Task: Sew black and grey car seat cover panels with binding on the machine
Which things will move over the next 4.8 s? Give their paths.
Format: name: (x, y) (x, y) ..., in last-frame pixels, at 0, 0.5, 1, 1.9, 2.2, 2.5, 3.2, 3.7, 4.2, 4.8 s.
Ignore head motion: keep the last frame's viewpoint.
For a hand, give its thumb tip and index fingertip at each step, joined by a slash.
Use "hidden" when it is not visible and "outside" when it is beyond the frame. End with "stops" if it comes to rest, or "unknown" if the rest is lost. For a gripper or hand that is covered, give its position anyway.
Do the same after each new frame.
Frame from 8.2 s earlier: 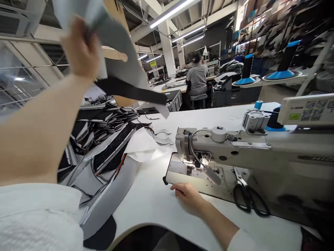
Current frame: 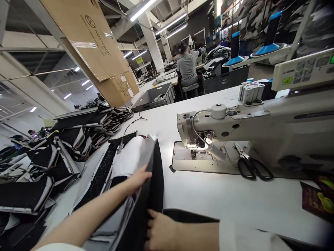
black and grey quilted seat cover: (114, 199) (126, 202) (127, 186) (136, 194) (138, 194) (140, 194) stops
black curved panel with grey insert: (157, 220) (165, 225) (173, 213) (184, 215) (185, 227) (186, 228) (189, 235) (189, 235) stops
right hand: (151, 239)/(150, 239) (162, 191)/(161, 189) (172, 196)/(173, 192) (182, 199)/(179, 196) (179, 208)/(176, 200) (185, 212)/(181, 211) (186, 214)/(184, 214) (185, 213)/(185, 217) (185, 211)/(185, 214) (186, 210)/(185, 210)

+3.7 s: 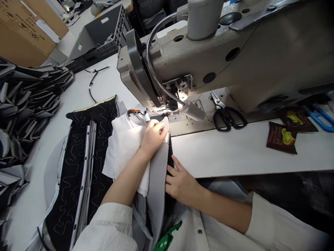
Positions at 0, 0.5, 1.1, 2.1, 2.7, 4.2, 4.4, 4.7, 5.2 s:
black and grey quilted seat cover: (107, 185) (107, 185) (107, 184) (111, 171) (114, 167) (104, 174) (106, 166) (82, 188) (102, 171)
black curved panel with grey insert: (169, 201) (168, 200) (169, 198) (168, 195) (169, 196) hidden hidden outside (146, 237)
left hand: (164, 127)/(166, 124) (163, 126)/(167, 121) (163, 123)/(167, 120) (163, 150)/(167, 128) (166, 147)/(165, 125) (99, 201)/(107, 187) (86, 181)/(95, 167) (89, 167)/(97, 155) (160, 170)/(163, 144)
right hand: (164, 182)/(164, 184) (164, 180)/(164, 182) (164, 178)/(164, 178) (164, 199)/(161, 195) (168, 179)/(165, 175) unknown

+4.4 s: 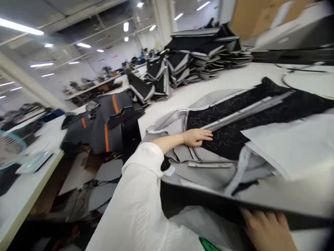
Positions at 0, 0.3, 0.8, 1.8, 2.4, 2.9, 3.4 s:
black and grey quilted seat cover: (224, 150) (216, 147) (247, 158) (262, 161) (270, 162) (259, 161) (280, 174)
black curved panel with grey insert: hidden (193, 218) (227, 235) (246, 234) (245, 240) outside outside
left hand: (202, 140)/(211, 139) (214, 136)/(220, 135) (298, 234)/(333, 227) outside outside outside (323, 239)/outside
right hand: (244, 210)/(231, 200) (283, 244)/(264, 218) (239, 240)/(239, 218) (267, 240)/(264, 232) (268, 232)/(256, 220) unknown

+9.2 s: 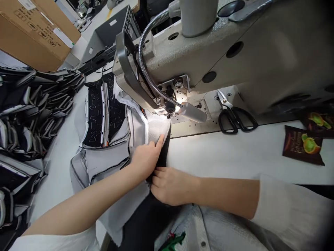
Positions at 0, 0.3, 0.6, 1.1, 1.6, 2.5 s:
black curved panel with grey insert: (146, 220) (147, 216) (148, 211) (159, 191) (152, 195) (154, 201)
left hand: (152, 153)/(162, 136) (160, 152)/(164, 135) (160, 148)/(168, 134) (158, 147)/(169, 131) (157, 152)/(164, 136) unknown
right hand: (157, 190)/(155, 188) (163, 179)/(158, 170) (164, 178)/(159, 170) (174, 159)/(169, 162) (157, 167)/(155, 167) (170, 170)/(164, 169)

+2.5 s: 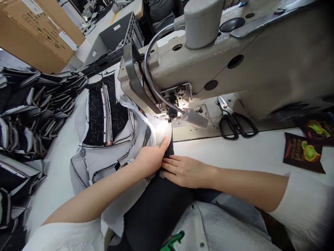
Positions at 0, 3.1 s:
black curved panel with grey insert: (154, 206) (143, 199)

